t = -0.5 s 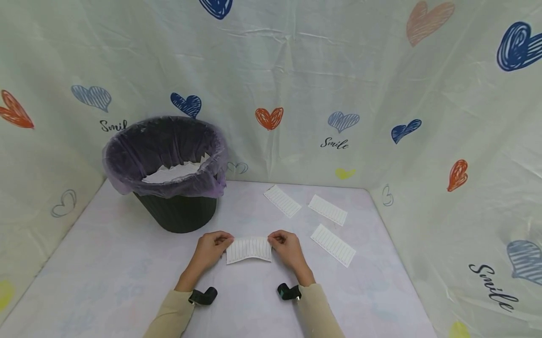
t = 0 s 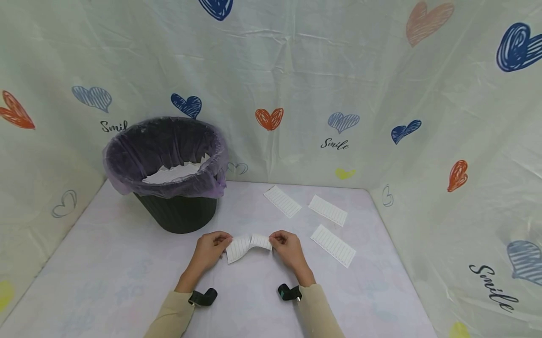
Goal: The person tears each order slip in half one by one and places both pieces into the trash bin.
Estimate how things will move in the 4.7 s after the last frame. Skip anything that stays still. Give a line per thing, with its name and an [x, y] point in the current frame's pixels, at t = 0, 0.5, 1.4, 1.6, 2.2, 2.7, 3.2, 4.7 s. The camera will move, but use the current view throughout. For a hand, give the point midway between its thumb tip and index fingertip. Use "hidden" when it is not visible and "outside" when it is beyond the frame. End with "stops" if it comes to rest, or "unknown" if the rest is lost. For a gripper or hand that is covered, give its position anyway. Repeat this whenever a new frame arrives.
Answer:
white lined order slip: [246, 245] [243, 246] [241, 244] [239, 244] [237, 243] [236, 244] [234, 244] [226, 246]
left hand: [228, 241] [226, 240] [224, 238] [222, 237] [223, 237] [222, 239] [219, 238] [217, 237]
right hand: [266, 241] [268, 241] [269, 240] [269, 240] [270, 240] [270, 239] [271, 239] [266, 228]

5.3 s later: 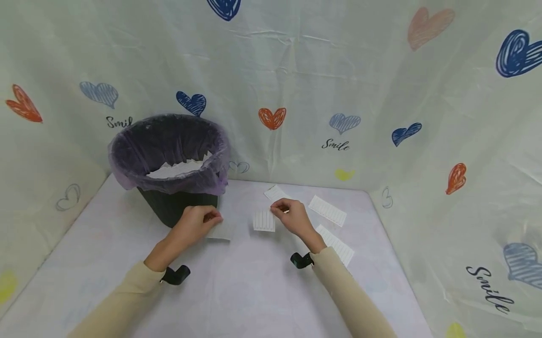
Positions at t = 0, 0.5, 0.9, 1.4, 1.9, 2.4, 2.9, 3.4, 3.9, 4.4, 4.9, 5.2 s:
white lined order slip: [219, 232] [231, 217] [222, 197] [210, 175] [186, 150] [170, 154] [162, 154] stops
half of a white lined order slip: [264, 221] [258, 194] [253, 176] [239, 156] [220, 141] [200, 134] [194, 145] [193, 146] [192, 151] [193, 153] hidden hidden
left hand: [217, 221] [222, 207] [210, 188] [194, 168] [163, 149] [144, 151] [136, 149] [134, 147] [137, 142] [139, 139] stops
right hand: [268, 211] [264, 184] [258, 166] [246, 143] [226, 127] [206, 119] [198, 131] [195, 132] [195, 135] stops

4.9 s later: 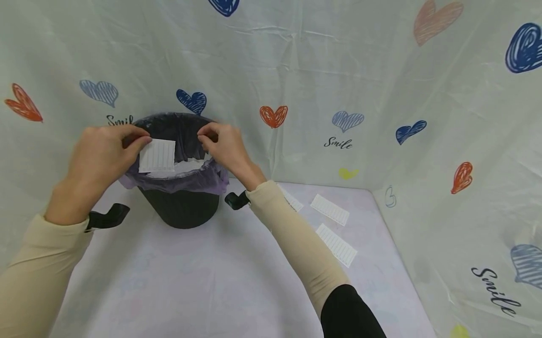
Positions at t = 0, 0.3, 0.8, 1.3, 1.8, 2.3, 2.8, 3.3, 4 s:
white lined order slip: [288, 200] [288, 200] [288, 200] [288, 200] [288, 200] [285, 199] [284, 203] [269, 220] [258, 242]
left hand: [140, 139] [141, 138] [155, 142] [214, 173] [241, 204] [245, 226] [244, 237] [248, 240] [247, 233]
right hand: [193, 136] [196, 138] [230, 153] [272, 180] [287, 196] [289, 198] [287, 206] [278, 218] [261, 235]

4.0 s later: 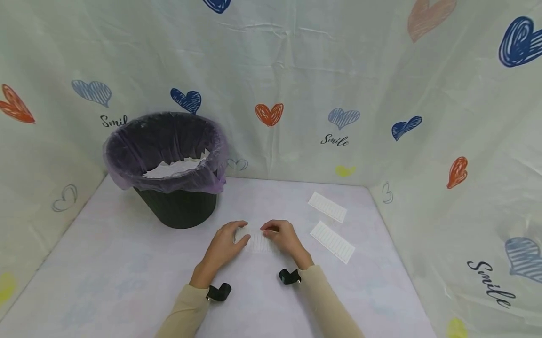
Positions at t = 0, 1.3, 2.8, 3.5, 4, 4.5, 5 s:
white lined order slip: [255, 241] [252, 253] [251, 254] [249, 249] stops
left hand: [245, 232] [248, 243] [247, 245] [230, 241] stops
right hand: [259, 234] [252, 243] [255, 246] [264, 243] stops

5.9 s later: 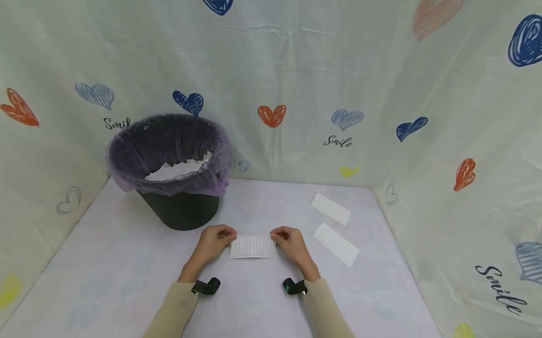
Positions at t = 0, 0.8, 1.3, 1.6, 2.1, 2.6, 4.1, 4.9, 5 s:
white lined order slip: [252, 247] [249, 233] [246, 235] [245, 232] [244, 230] [243, 229] [242, 233] [237, 228] [236, 227]
left hand: [232, 237] [231, 228] [231, 229] [231, 229] [231, 230] [230, 230] [229, 226] [226, 219] [226, 217]
right hand: [268, 237] [272, 227] [271, 228] [272, 228] [273, 228] [278, 226] [276, 222] [277, 213] [277, 211]

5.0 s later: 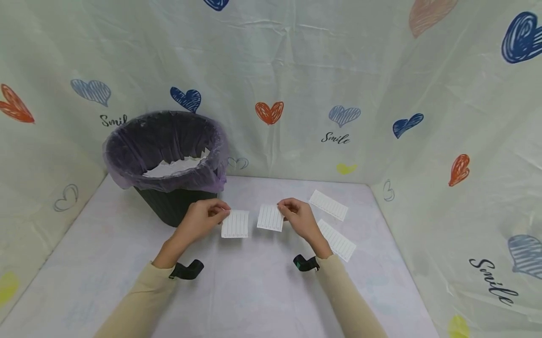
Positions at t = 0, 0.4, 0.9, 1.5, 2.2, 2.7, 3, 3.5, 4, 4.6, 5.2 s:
white lined order slip: [235, 223] [235, 218] [231, 208] [222, 194] [200, 170] [182, 159] [173, 155] [163, 149] [160, 144] [162, 143] hidden
half of a white lined order slip: [270, 218] [270, 209] [270, 194] [264, 178] [240, 154] [217, 141] [203, 136] [192, 134] [190, 136] hidden hidden
left hand: [224, 214] [224, 208] [219, 195] [207, 181] [177, 156] [158, 146] [149, 141] [137, 136] [134, 138] [132, 140] [170, 148]
right hand: [275, 207] [275, 198] [276, 182] [271, 167] [253, 149] [228, 134] [215, 128] [204, 130] [198, 133] [207, 138] [238, 156]

